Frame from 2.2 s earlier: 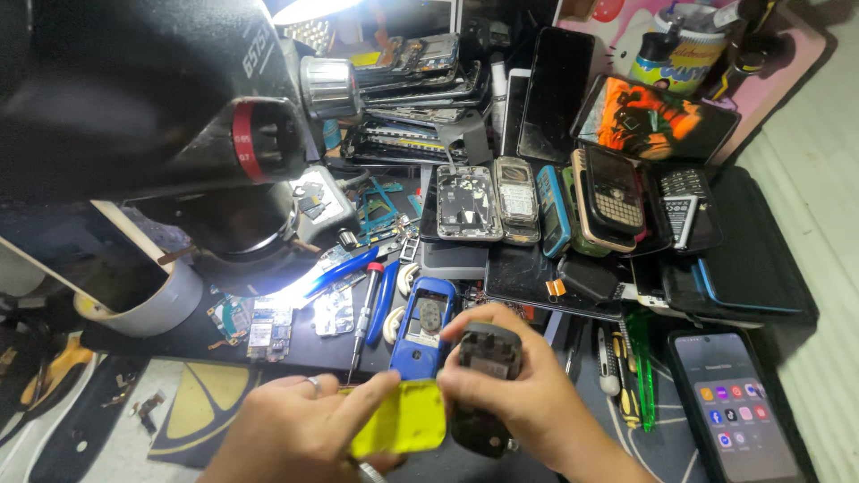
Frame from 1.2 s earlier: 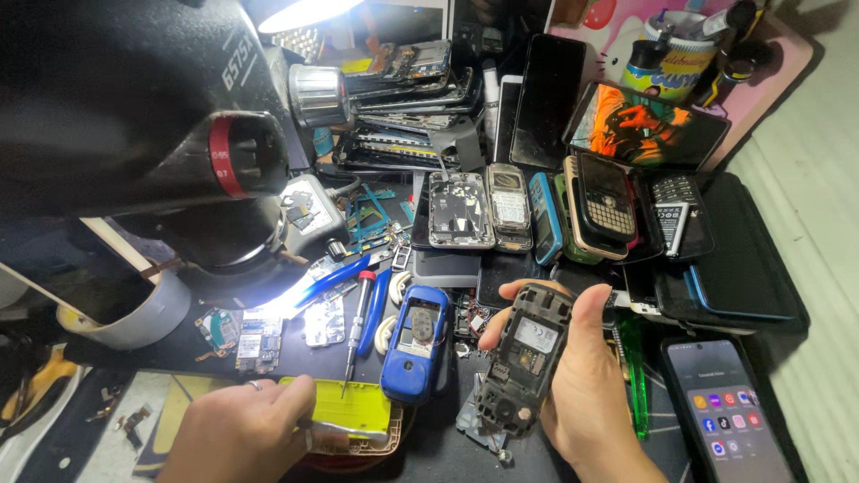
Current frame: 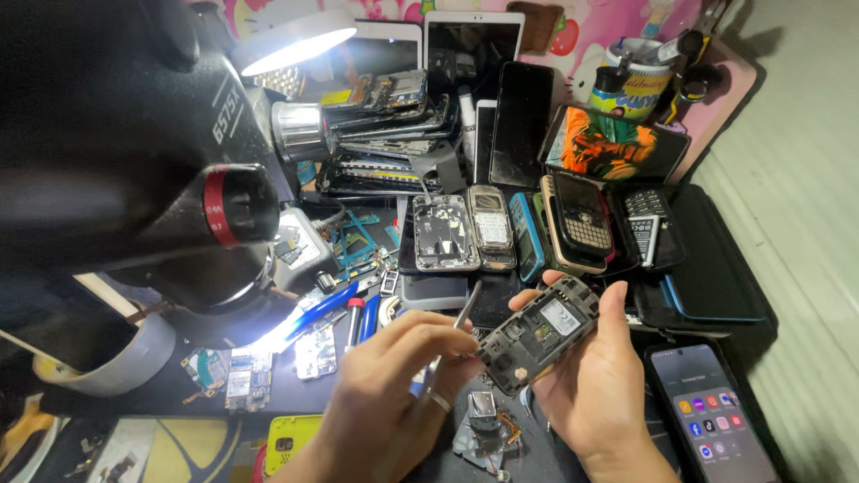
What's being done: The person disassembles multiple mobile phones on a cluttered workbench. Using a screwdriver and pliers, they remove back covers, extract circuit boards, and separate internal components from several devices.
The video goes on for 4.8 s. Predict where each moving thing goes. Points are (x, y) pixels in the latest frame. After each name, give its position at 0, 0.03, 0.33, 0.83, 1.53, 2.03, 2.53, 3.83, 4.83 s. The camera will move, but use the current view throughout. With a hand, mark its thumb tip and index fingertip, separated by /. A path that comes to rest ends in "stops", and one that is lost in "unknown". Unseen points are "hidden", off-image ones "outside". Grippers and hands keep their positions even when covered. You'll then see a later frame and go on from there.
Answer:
dark grey phone body: (538, 334) (538, 333) (520, 326) (508, 336) (539, 309) (544, 311) (575, 298) (565, 308) (552, 318)
slim metal pry tool: (436, 369) (435, 374) (408, 362) (395, 346) hidden hidden hidden (440, 305) (440, 305)
red-capped screwdriver: (352, 334) (352, 334) (352, 334) (352, 334) (352, 334) (352, 334) (352, 334) (344, 311) (356, 309)
left hand: (468, 360)/(466, 343) (474, 363)/(466, 348) (452, 346)/(441, 324) (449, 343)/(427, 318) (456, 430)/(470, 401) (471, 471)/(487, 451) (409, 377)/(423, 335) (351, 360)/(362, 344) (344, 363)/(349, 328)
right hand: (624, 288)/(547, 279) (623, 287)/(549, 277) (597, 300)/(548, 284) (570, 298)/(537, 302) (590, 286)/(576, 284) (595, 287)/(583, 283) (631, 281)/(623, 277) (620, 287)/(608, 284) (608, 295)/(597, 289)

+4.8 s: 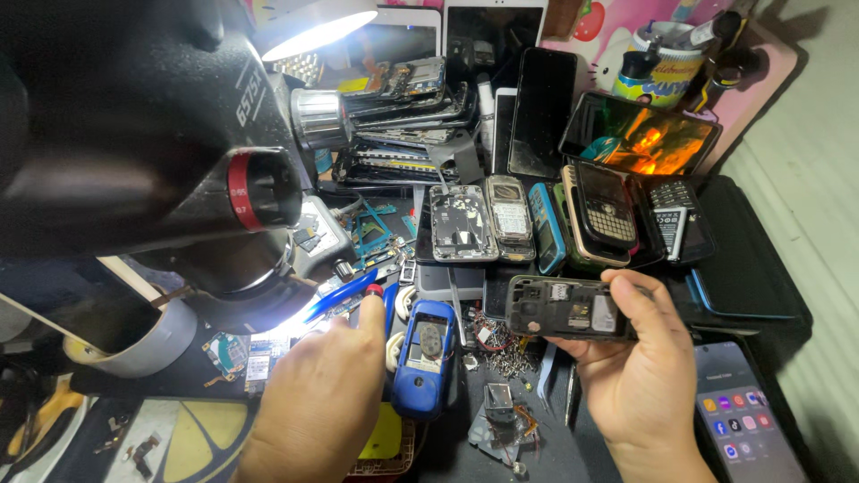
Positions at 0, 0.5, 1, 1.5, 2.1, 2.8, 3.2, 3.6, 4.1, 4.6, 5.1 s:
dark grey phone body: (569, 309) (557, 302) (546, 283) (545, 337) (536, 349) (535, 349) (532, 349) (529, 350) (533, 364) (530, 368) (537, 369)
red-capped screwdriver: (372, 297) (416, 261) (470, 274) (410, 298) (448, 347) (469, 386) (449, 351) (444, 342) (468, 341) (469, 351) (439, 350)
left hand: (358, 351)/(364, 316) (393, 329)/(403, 273) (438, 322)/(462, 286) (437, 322)/(436, 295) (472, 347)/(463, 331) (477, 363)/(486, 360) (481, 353)/(468, 342) (466, 354)/(414, 322) (466, 357)/(414, 359) (480, 358)/(427, 379) (470, 340)/(416, 372)
right hand: (629, 286)/(617, 279) (623, 283)/(605, 276) (571, 300)/(580, 283) (608, 274)/(531, 270) (579, 276)/(508, 282) (574, 292)/(513, 287) (583, 287)/(513, 283) (569, 296)/(498, 285) (571, 290)/(484, 298) (563, 296)/(485, 302) (574, 286)/(486, 297)

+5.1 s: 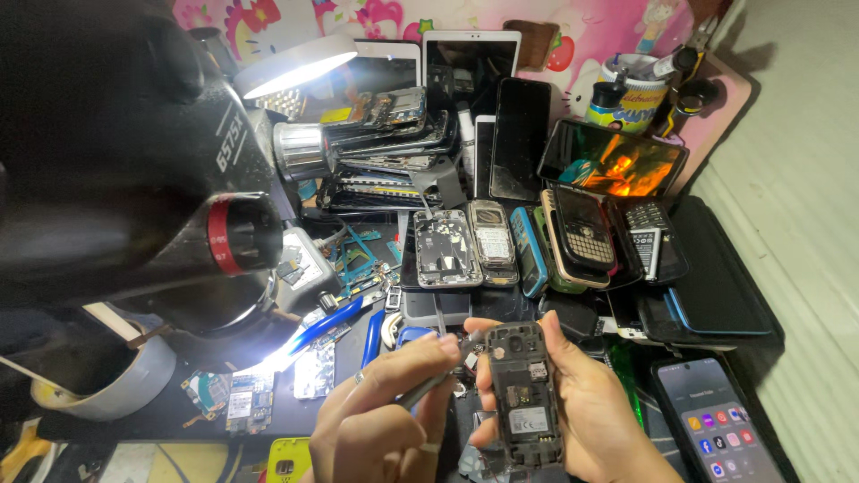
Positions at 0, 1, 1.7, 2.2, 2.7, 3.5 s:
dark grey phone body: (525, 394) (536, 379) (534, 373) (549, 368) (555, 365) (557, 364)
red-capped screwdriver: (424, 386) (454, 432) (455, 421) (484, 379) stops
left hand: (456, 372)/(403, 408) (491, 414)/(429, 461) (485, 423)/(449, 434) (458, 408)/(465, 396) (479, 405)/(465, 390) (476, 410)/(469, 397)
right hand: (557, 311)/(472, 323) (575, 305)/(511, 332) (582, 310)/(519, 327) (594, 316)/(533, 327) (607, 310)/(539, 323) (612, 306)/(541, 326)

